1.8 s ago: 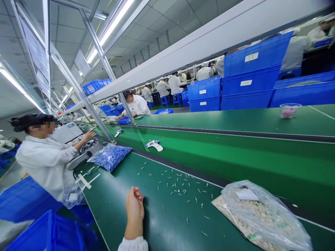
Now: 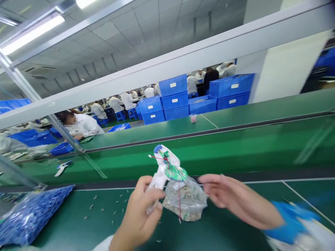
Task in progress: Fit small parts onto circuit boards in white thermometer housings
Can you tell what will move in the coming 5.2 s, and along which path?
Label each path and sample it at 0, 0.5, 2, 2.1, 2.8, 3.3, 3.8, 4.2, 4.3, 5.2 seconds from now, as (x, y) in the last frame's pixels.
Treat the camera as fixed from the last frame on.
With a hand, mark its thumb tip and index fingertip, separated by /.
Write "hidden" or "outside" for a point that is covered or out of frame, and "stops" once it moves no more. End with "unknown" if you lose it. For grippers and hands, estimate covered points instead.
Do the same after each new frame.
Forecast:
white thermometer housing with circuit board: (165, 167) (200, 173) (184, 193) (184, 193) (190, 204) (186, 208) (193, 204) (195, 201) (195, 201) (188, 190)
left hand: (158, 200)/(165, 195) (175, 191)/(171, 192) (194, 202)/(180, 195) (194, 202)/(180, 194) (192, 212)/(179, 191) (177, 188)/(175, 184) (177, 183)/(182, 188) (173, 182)/(178, 183) (172, 182)/(178, 182) (184, 190)/(180, 187)
right hand: (210, 171)/(193, 179) (211, 153)/(194, 160) (184, 192)/(186, 203) (184, 191)/(188, 203) (182, 186)/(172, 188) (180, 189)/(172, 182) (188, 174)/(179, 166) (194, 183)/(184, 186) (193, 188)/(188, 197) (189, 188)/(201, 205)

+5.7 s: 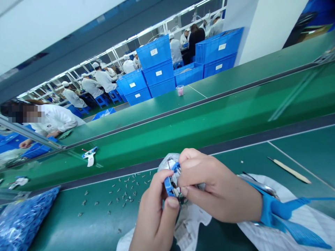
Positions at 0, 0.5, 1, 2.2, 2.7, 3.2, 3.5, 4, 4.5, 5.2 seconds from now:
white thermometer housing with circuit board: (186, 206) (190, 208) (193, 209) (191, 189) (194, 125) (212, 122) stops
white thermometer housing with circuit board: (90, 155) (90, 155) (90, 155) (90, 155) (90, 155) (120, 143) (150, 131) hidden hidden hidden
left hand: (174, 188)/(175, 175) (177, 192)/(181, 176) (177, 194)/(182, 178) (184, 194)/(169, 162) (155, 166)/(154, 162) (131, 143)/(127, 141) (148, 148)/(146, 145) (175, 176)/(183, 173) (166, 176)/(160, 163) (174, 189)/(168, 167)
right hand: (185, 182)/(200, 198) (187, 186)/(207, 201) (184, 186)/(204, 203) (183, 160)/(191, 172) (198, 128)/(198, 132) (187, 148)/(185, 148) (183, 129)/(177, 140) (196, 137)/(181, 149) (179, 147)/(180, 152) (179, 165)/(176, 173)

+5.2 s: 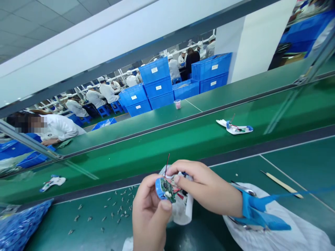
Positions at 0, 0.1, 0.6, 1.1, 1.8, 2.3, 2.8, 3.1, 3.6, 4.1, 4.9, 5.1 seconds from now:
white thermometer housing with circuit board: (179, 197) (179, 201) (185, 211) (166, 178) (177, 185) (180, 195) (181, 194) (182, 192) (185, 202) (185, 199) stops
left hand: (168, 199)/(163, 178) (171, 204)/(166, 180) (197, 224)/(185, 201) (168, 182)/(164, 176) (167, 174)/(172, 172) (173, 173)/(178, 169) (173, 175)/(179, 174) (171, 179)/(173, 175) (171, 192)/(171, 176) (172, 193)/(173, 177) (175, 196)/(175, 178) (173, 198)/(176, 179)
right hand: (174, 176)/(171, 184) (172, 181)/(176, 195) (178, 206)/(178, 205) (177, 169)/(175, 180) (182, 166)/(180, 175) (180, 166)/(179, 177) (178, 169)/(182, 186) (176, 174)/(185, 191) (182, 186)/(191, 206) (184, 187)/(198, 208) (186, 187)/(200, 207) (185, 189)/(202, 208)

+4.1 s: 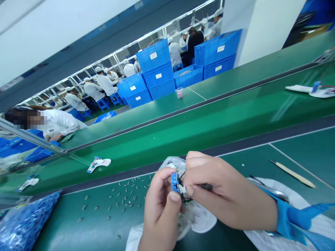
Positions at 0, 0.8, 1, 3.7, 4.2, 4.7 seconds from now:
white thermometer housing with circuit board: (98, 163) (98, 163) (98, 163) (142, 154) (147, 151) (157, 141)
right hand: (189, 182)/(204, 203) (190, 181)/(207, 202) (190, 183)/(209, 203) (150, 154)/(151, 152) (157, 149)/(157, 152) (163, 150)/(165, 154)

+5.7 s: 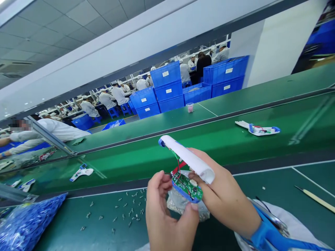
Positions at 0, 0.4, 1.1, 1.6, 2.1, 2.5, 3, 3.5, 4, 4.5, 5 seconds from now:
white thermometer housing with circuit board: (187, 165) (184, 171) (182, 187) (208, 215) (196, 208) (196, 222) (199, 223) (197, 213) (202, 218) (202, 238) (201, 233)
left hand: (185, 195)/(167, 175) (171, 183)/(170, 179) (159, 192)/(156, 172) (196, 203)/(187, 184) (173, 187)/(170, 175) (171, 176)/(173, 172) (181, 178)/(183, 177) (175, 181)/(172, 174) (162, 174)/(164, 170) (172, 173)/(175, 173) (175, 177)/(174, 172)
right hand: (192, 170)/(182, 150) (184, 182)/(175, 155) (186, 186)/(172, 162) (187, 191)/(194, 209) (196, 166)/(188, 170) (187, 203)/(176, 215) (193, 206)/(187, 225) (195, 196)/(196, 213) (191, 195)/(200, 216) (201, 226)/outside (191, 217)/(207, 237)

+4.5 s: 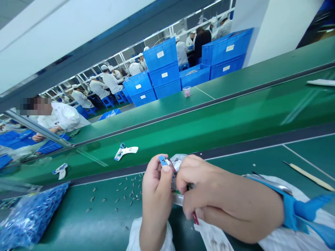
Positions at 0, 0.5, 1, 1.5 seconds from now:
white thermometer housing with circuit board: (195, 213) (194, 209) (207, 195) (209, 201)
left hand: (167, 158)/(170, 158) (169, 161)/(169, 157) (179, 176)/(173, 160) (182, 180)/(182, 162)
right hand: (193, 203)/(194, 223) (185, 196)/(199, 212) (187, 168)/(199, 187) (193, 174)/(204, 198)

